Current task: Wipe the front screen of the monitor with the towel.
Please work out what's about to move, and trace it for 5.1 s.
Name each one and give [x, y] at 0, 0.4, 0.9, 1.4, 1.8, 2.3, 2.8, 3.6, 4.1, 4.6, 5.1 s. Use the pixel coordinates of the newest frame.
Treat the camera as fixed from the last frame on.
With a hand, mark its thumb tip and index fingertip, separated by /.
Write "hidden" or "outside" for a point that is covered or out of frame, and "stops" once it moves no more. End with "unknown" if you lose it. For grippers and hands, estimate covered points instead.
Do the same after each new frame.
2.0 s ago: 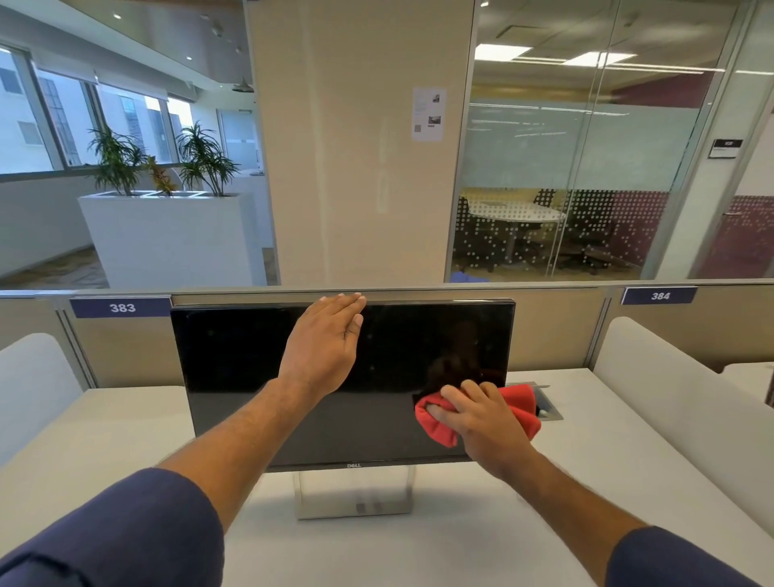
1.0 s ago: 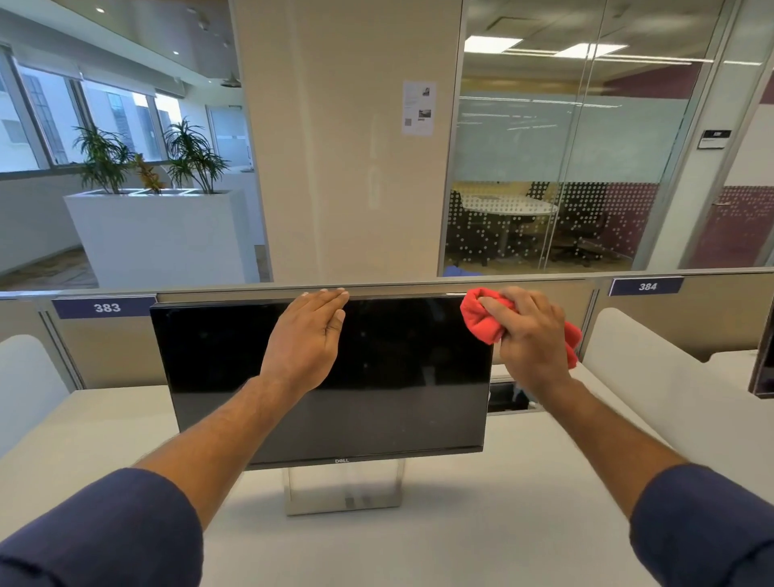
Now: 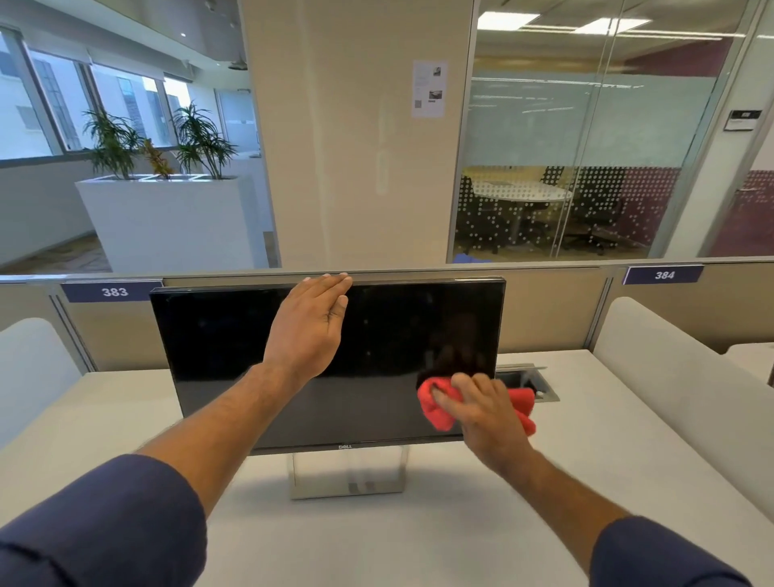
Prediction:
red towel: [469, 404] [452, 341] [434, 382] [408, 362] [440, 397] [450, 464] [393, 487] [433, 492] [471, 498] [505, 490] [488, 489]
right hand: [464, 418]/[436, 389] [467, 345]/[455, 304] [415, 403]/[386, 365] [384, 374]/[352, 348] [430, 419]/[404, 379] [428, 463]/[402, 429] [363, 474]/[352, 435] [405, 467]/[394, 427] [449, 465]/[452, 420] [485, 459]/[485, 415] [479, 453]/[484, 416]

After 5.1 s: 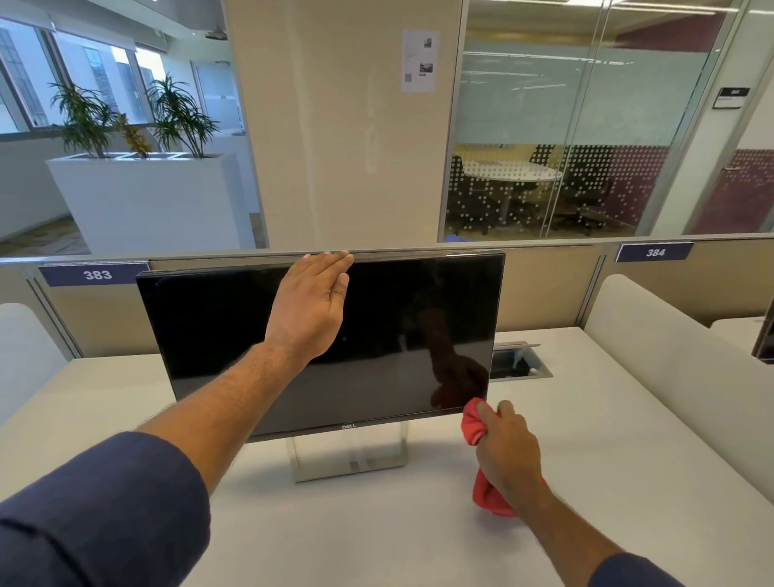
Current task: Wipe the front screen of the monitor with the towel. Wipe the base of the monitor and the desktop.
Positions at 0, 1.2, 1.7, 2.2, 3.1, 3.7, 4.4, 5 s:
red towel: [487, 462] [516, 432] [509, 391] [512, 474] [457, 470] [406, 505] [311, 458] [121, 407]
left hand: [342, 272]/[348, 253] [344, 271]/[350, 252] [342, 272]/[349, 253] [343, 272]/[349, 253] [436, 438]/[420, 417] [390, 451]/[402, 443] [314, 431]/[328, 436] [79, 387]/[79, 376]
right hand: [478, 428]/[482, 393] [496, 387]/[490, 388] [508, 355]/[502, 324] [492, 441]/[484, 406] [444, 442]/[477, 389] [419, 467]/[414, 449] [311, 467]/[289, 436] [281, 334]/[278, 282]

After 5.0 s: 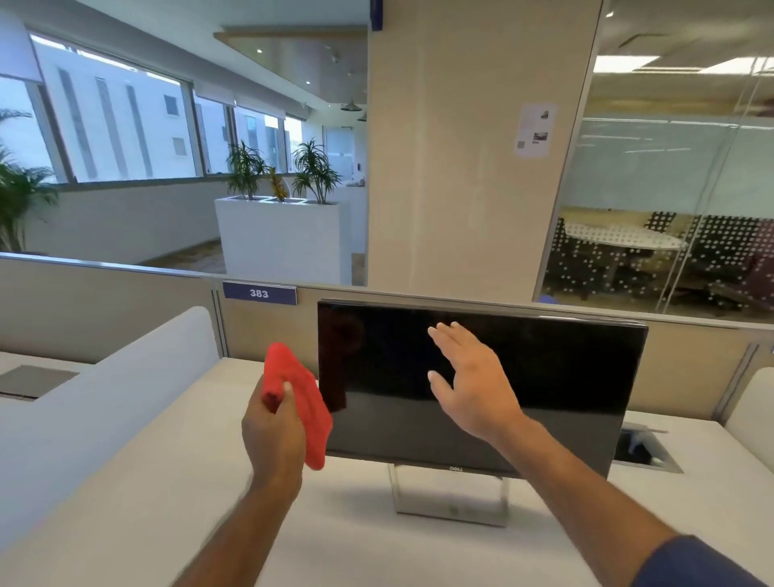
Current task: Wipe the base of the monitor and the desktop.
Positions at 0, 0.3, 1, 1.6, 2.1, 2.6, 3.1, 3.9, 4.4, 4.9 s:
red towel: [301, 402] [286, 346] [311, 436] [311, 338] [304, 460] [336, 497] [408, 516] [539, 565] [483, 534] [426, 514]
left hand: [281, 379]/[277, 371] [286, 325]/[283, 320] [316, 422]/[327, 427] [319, 346]/[327, 348] [318, 439]/[327, 443] [331, 487]/[338, 482] [378, 471]/[388, 460] [380, 529]/[367, 503] [382, 538]/[362, 498] [385, 534]/[365, 494]
right hand: [429, 367]/[431, 322] [428, 342]/[435, 286] [420, 351]/[429, 295] [422, 351]/[430, 297] [423, 352]/[430, 298] [423, 353]/[433, 295] [422, 472]/[433, 425] [522, 525]/[524, 512] [454, 546]/[443, 514] [388, 504]/[382, 472]

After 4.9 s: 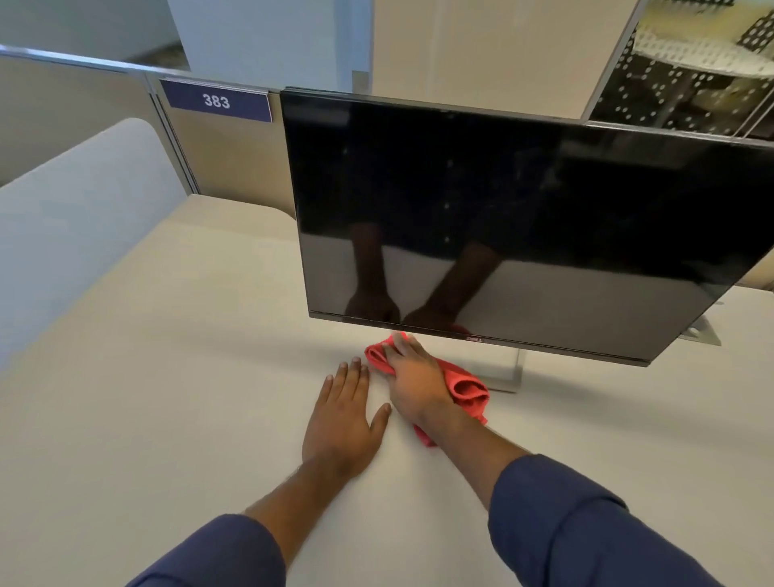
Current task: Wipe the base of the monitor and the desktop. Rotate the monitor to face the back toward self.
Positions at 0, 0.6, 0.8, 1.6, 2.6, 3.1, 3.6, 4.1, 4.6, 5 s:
red towel: [435, 387] [474, 408] [535, 427] [618, 487] outside hidden hidden hidden hidden hidden
black Dell monitor: [502, 236] [502, 236] [502, 236] [502, 236] [502, 236] [502, 236] [502, 236] [515, 255] [517, 257] [526, 271]
left hand: [386, 399]/[364, 357] [386, 399]/[363, 358] [384, 401]/[362, 359] [383, 402]/[361, 360] [412, 416]/[386, 371] [509, 303]/[498, 234] [544, 136]/[552, 60] [562, 169]/[515, 77] [557, 185]/[510, 80] [489, 216]/[518, 77]
right hand: [391, 367]/[385, 334] [428, 401]/[408, 359] [484, 415]/[463, 371] [536, 407]/[524, 384] [513, 496]/[521, 452] [576, 320]/[581, 289] [680, 138]/[695, 89] [681, 172]/[700, 133] [717, 196]/[715, 138] [734, 211]/[758, 222]

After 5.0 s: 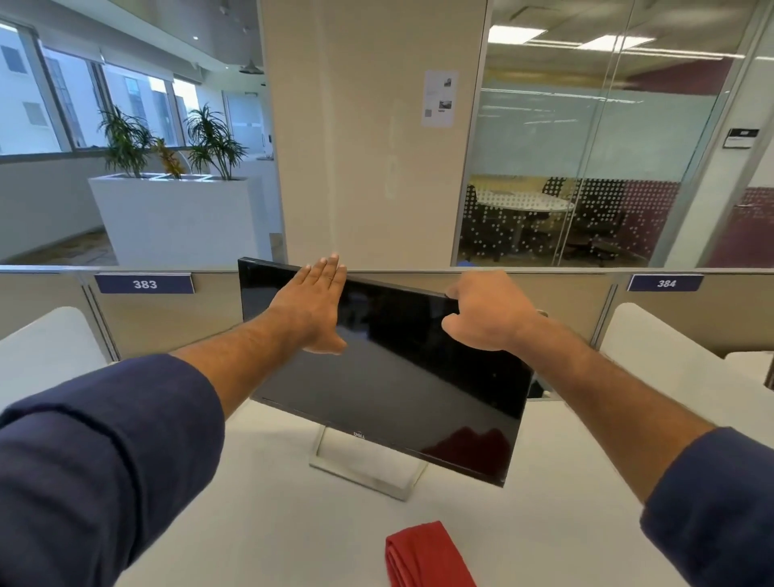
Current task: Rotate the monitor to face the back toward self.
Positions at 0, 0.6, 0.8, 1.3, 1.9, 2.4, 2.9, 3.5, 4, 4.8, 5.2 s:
black Dell monitor: [377, 369] [389, 375] [388, 376] [393, 389] [378, 392] [373, 388] [372, 380] [348, 375] [363, 359] [382, 349] [380, 347]
left hand: [347, 339]/[345, 261] [341, 321]/[331, 264] [360, 321]/[361, 286] [346, 319]/[362, 277] [350, 321]/[374, 293] [387, 292]/[387, 300] [381, 305]/[382, 299] [362, 306]/[381, 298] [348, 288]/[369, 286] [342, 289]/[364, 268] [342, 377]/[359, 350]
right hand: [451, 317]/[462, 320] [453, 308]/[446, 301] [447, 310]/[436, 321] [451, 318]/[404, 316] [431, 337]/[388, 322] [412, 327]/[382, 315] [391, 284]/[365, 258] [383, 288]/[383, 275] [396, 283]/[405, 278] [430, 288]/[416, 270] [449, 395]/[446, 371]

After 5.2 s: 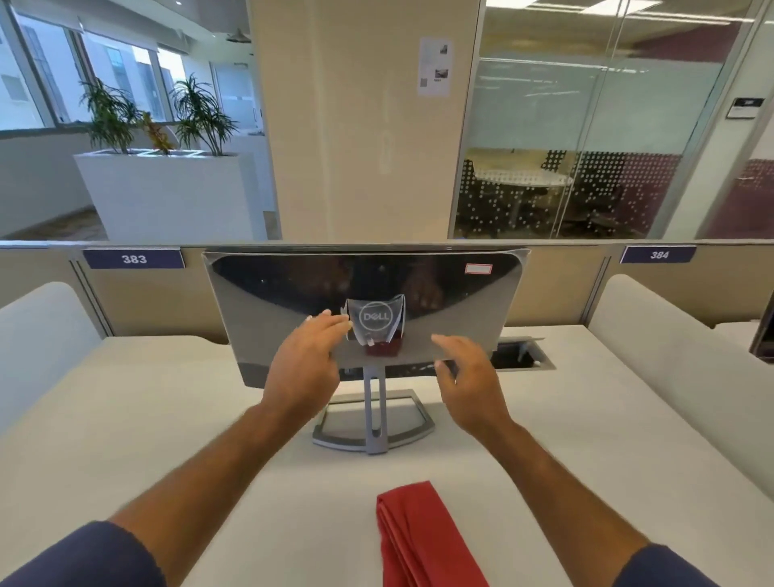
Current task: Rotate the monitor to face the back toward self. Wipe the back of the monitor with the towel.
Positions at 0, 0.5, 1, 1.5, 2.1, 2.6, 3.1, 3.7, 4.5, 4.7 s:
red towel: [426, 540] [429, 575] [415, 579] [414, 585] [381, 521] [328, 436] [251, 284] [252, 313] [234, 313] [261, 343]
left hand: [330, 343]/[348, 318] [397, 541]/[364, 523] outside/[383, 555] [389, 574]/[400, 585] [375, 507]/[376, 491] [326, 442]/[347, 417] [182, 304]/[179, 247] [182, 291]/[204, 244] [209, 230]/[225, 215] [228, 249]/[242, 245]
right hand: [437, 361]/[435, 338] [427, 519]/[450, 490] [430, 540]/[425, 513] [403, 536]/[394, 525] [398, 468]/[414, 438] [339, 399]/[340, 371] [278, 297]/[245, 257] [269, 341]/[235, 308] [235, 334]/[216, 300] [258, 372]/[240, 341]

